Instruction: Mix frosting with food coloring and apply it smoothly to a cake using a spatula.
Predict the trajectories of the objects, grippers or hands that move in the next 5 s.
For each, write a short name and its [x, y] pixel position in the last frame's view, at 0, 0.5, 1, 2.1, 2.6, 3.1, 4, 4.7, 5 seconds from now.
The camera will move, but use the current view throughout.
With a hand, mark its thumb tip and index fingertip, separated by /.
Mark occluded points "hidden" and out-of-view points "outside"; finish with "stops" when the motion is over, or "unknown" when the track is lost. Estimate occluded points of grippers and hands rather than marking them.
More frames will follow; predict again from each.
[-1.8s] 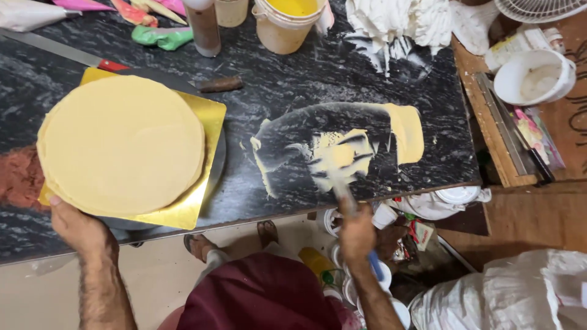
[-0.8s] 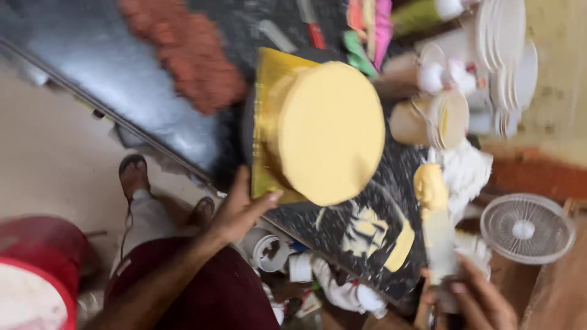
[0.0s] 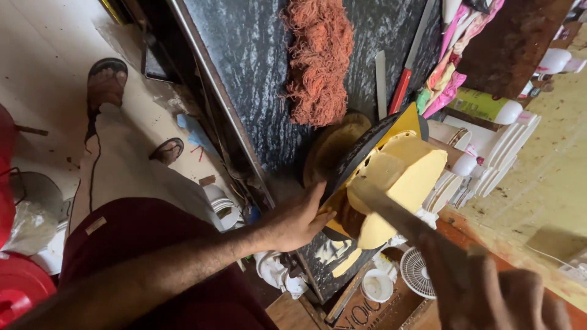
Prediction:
yellow frosted cake on gold board: [394, 188] [390, 193] [366, 189] [342, 161] [338, 154] [337, 163] [343, 163] [351, 146] [353, 156]
blue-handled icing spatula: [438, 246] [410, 271] outside [318, 306] [317, 305] [310, 283] [299, 284] [315, 317] [291, 324]
dark round cake turntable: [365, 170] [363, 180] [339, 188] [331, 179] [330, 170] [328, 180] [329, 179] [339, 167] [341, 175]
left hand: [329, 216]/[323, 185] [331, 198]/[326, 170] [302, 173]/[300, 153] [312, 177]/[310, 156] [297, 168]/[295, 151] [296, 175]/[296, 160] [293, 176]/[292, 154] [302, 190]/[296, 163] [304, 183]/[300, 160]
right hand: [467, 263]/[441, 231] [433, 286]/[403, 260] outside/[402, 327] [309, 323]/[325, 312] [301, 325]/[315, 304] [301, 297]/[314, 291] [291, 297]/[298, 286] outside/[318, 322] outside/[292, 319]

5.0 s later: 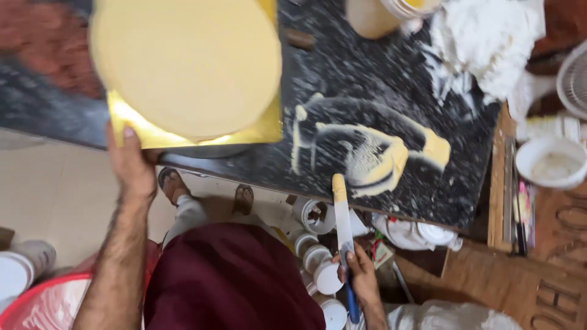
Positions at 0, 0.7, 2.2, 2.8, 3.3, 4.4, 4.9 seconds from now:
yellow frosted cake on gold board: [186, 60] [125, 105] [166, 80] [164, 59] [158, 55] [92, 89] [88, 81]
blue-handled icing spatula: [346, 246] [56, 116] [416, 174] [372, 226] [392, 224] hidden [32, 99]
dark round cake turntable: [202, 87] [113, 104] [155, 113] [187, 89] [182, 88] [85, 102] [89, 93]
left hand: [125, 128]/[128, 111] [109, 141]/[108, 122] [89, 91]/[111, 81] [90, 98]/[110, 80] [89, 102]/[109, 85] [80, 144]/[92, 125] [97, 136]/[98, 116]
right hand: [351, 253]/[348, 241] [91, 171]/[10, 98] [420, 212]/[414, 189] [361, 238]/[371, 226] [387, 236]/[388, 219] unknown

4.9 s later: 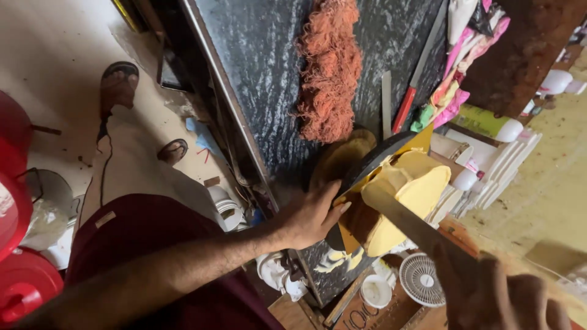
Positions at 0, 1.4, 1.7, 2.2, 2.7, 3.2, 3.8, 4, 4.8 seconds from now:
yellow frosted cake on gold board: [400, 198] [406, 238] [376, 215] [377, 201] [362, 173] [360, 195] [383, 214] [363, 186] [385, 181]
blue-handled icing spatula: [440, 246] [412, 328] outside outside outside [343, 305] [334, 326] [330, 314] outside
dark round cake turntable: [371, 183] [375, 223] [347, 219] [358, 220] [344, 193] [344, 211] [361, 227] [342, 201] [367, 200]
left hand: [341, 208]/[339, 184] [357, 197]/[348, 188] [316, 193]/[320, 174] [356, 228]/[349, 202] [325, 201]/[310, 182] [323, 206]/[315, 196] [344, 217]/[336, 196] [310, 198]/[300, 178] [348, 218]/[337, 190]
right hand: [483, 252]/[458, 217] outside/[417, 328] unknown

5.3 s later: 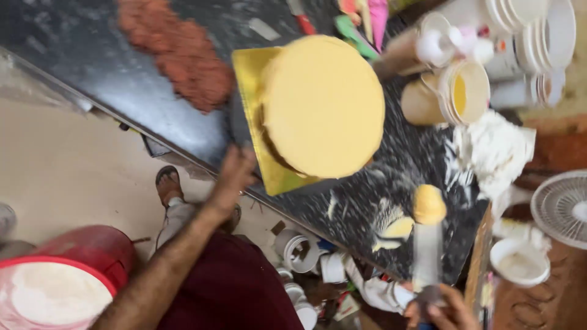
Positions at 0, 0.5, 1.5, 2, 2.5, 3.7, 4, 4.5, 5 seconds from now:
yellow frosted cake on gold board: [320, 107] [313, 120] [291, 131] [286, 133] [338, 146] [315, 123] [323, 134] [338, 147] [346, 160]
blue-handled icing spatula: [427, 280] [372, 136] [331, 145] [330, 194] [456, 286] [402, 298] [344, 268] [363, 272] [411, 228]
dark round cake turntable: [289, 124] [283, 126] [269, 126] [263, 129] [306, 160] [308, 142] [309, 154] [320, 165] [331, 175]
left hand: [247, 152]/[249, 145] [265, 185]/[263, 154] [254, 174]/[248, 146] [247, 136]/[246, 116] [255, 136]/[257, 122] [251, 147]/[253, 135] [249, 148]/[246, 136] [289, 215]/[284, 193] [269, 218]/[271, 173]
right hand: [430, 304]/[424, 279] [436, 170]/[413, 121] [374, 176]/[334, 149] [372, 215]/[331, 195] [433, 323]/[438, 303] [401, 291]/[410, 289] [348, 278]/[358, 268] [348, 284]/[370, 267] [398, 255]/[412, 235]

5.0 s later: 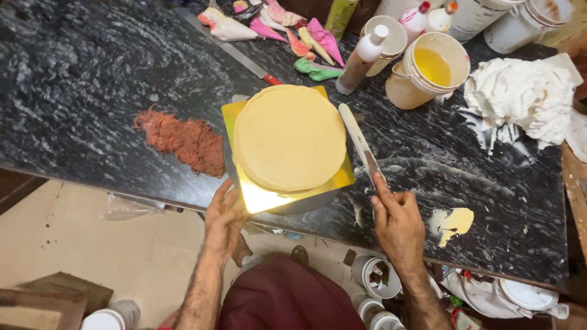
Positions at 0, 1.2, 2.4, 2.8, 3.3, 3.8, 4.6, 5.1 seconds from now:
yellow frosted cake on gold board: [290, 139] [294, 145] [292, 128] [296, 138] [301, 135] [291, 124] [297, 126] [300, 138]
blue-handled icing spatula: [373, 170] [342, 190] [336, 186] [351, 172] [355, 171] [331, 184] [327, 184] [352, 206]
dark round cake turntable: [284, 158] [282, 156] [285, 149] [285, 153] [288, 150] [283, 146] [285, 145] [298, 156]
left hand: [239, 214]/[234, 179] [278, 244]/[274, 209] [272, 225]/[265, 198] [246, 208]/[241, 180] [223, 146]/[233, 147] [274, 226]/[266, 194] [294, 230]/[284, 201] [255, 200]/[258, 185]
right hand: [373, 200]/[377, 176] [344, 214]/[336, 190] [343, 214]/[338, 188] [354, 203]/[351, 181] [354, 200]/[351, 175] [336, 212]/[332, 185] [329, 211]/[326, 184] [345, 229]/[343, 201]

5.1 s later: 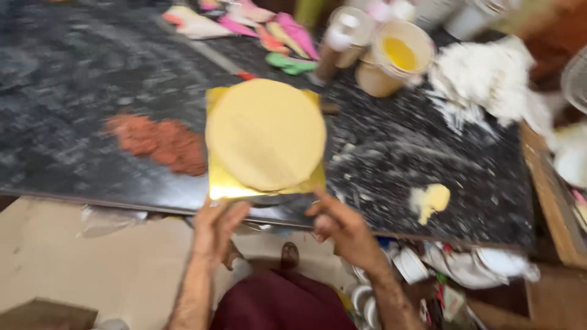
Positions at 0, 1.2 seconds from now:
yellow frosted cake on gold board: [266, 136] [251, 142]
blue-handled icing spatula: [323, 197] [414, 224]
dark round cake turntable: [266, 154] [244, 153]
right hand: [318, 221]/[313, 194] [380, 234]/[389, 217]

